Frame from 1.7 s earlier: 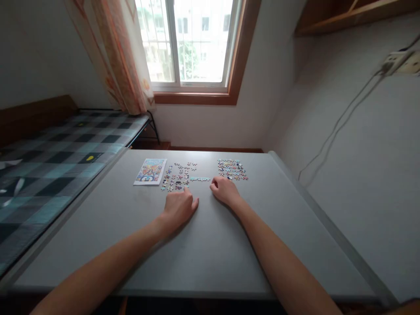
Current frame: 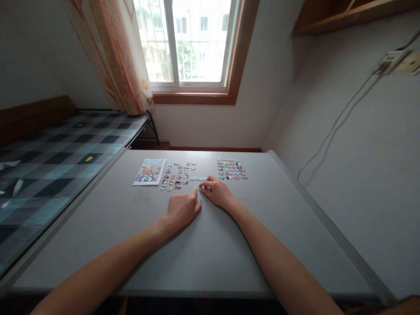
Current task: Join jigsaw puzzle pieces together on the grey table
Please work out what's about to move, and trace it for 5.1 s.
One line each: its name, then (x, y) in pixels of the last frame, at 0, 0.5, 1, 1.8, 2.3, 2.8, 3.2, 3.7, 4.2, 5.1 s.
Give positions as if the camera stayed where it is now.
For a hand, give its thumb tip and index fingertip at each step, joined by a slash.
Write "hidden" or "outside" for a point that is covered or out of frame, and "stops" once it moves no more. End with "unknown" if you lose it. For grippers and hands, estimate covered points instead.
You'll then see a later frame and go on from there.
light blue puzzle piece: (198, 187) (200, 187) (201, 188) (202, 188) (202, 188) (202, 188) (202, 188) (205, 180) (200, 181) (198, 182)
left hand: (199, 200)/(195, 189) (200, 200)/(197, 188) (200, 200)/(198, 189) (199, 201)/(199, 189) (200, 201)/(199, 189) (199, 201)/(199, 189) (200, 200)/(200, 188) (200, 201)/(200, 184) (200, 190)/(198, 180) (197, 185)/(197, 182)
right hand: (201, 190)/(199, 188) (204, 188)/(203, 188) (204, 189)/(204, 188) (205, 189)/(204, 188) (204, 190)/(204, 189) (205, 190)/(204, 189) (204, 190)/(204, 189) (206, 182)/(206, 179) (202, 185)/(202, 181) (200, 188)/(199, 183)

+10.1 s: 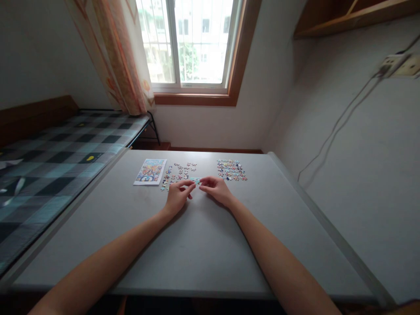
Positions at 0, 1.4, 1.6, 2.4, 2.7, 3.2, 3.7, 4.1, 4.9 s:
light blue puzzle piece: (198, 182) (211, 177) stops
left hand: (197, 185)/(195, 185) (202, 198)/(202, 185) stops
right hand: (200, 188)/(199, 183) (213, 177)/(212, 175) (212, 179)/(210, 178) (213, 181)/(211, 178) (213, 181)/(210, 178) (212, 181)/(208, 181) (209, 182)/(208, 184) (213, 181)/(209, 178) (209, 183)/(205, 178)

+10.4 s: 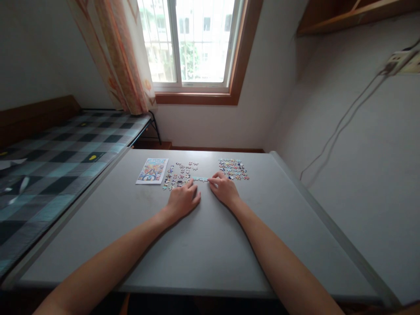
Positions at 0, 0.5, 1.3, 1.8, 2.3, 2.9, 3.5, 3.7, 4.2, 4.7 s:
right hand: (211, 183)/(207, 182) (212, 183)/(208, 183) (215, 180)/(211, 181) (213, 180)/(210, 182) (216, 179)/(211, 173) (215, 179)/(211, 174) (207, 184)/(205, 180) (211, 180)/(210, 177) (213, 180)/(210, 180) (217, 181)/(212, 173)

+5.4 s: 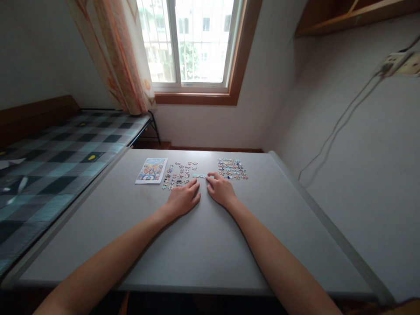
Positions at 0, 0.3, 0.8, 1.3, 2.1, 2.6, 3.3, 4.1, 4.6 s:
right hand: (210, 185)/(205, 180) (210, 184)/(205, 180) (205, 187)/(199, 174) (212, 180)/(208, 175) (213, 181)/(210, 177) (210, 181)/(209, 174) (211, 181)/(210, 174) (208, 183)/(211, 187) (208, 183)/(211, 188)

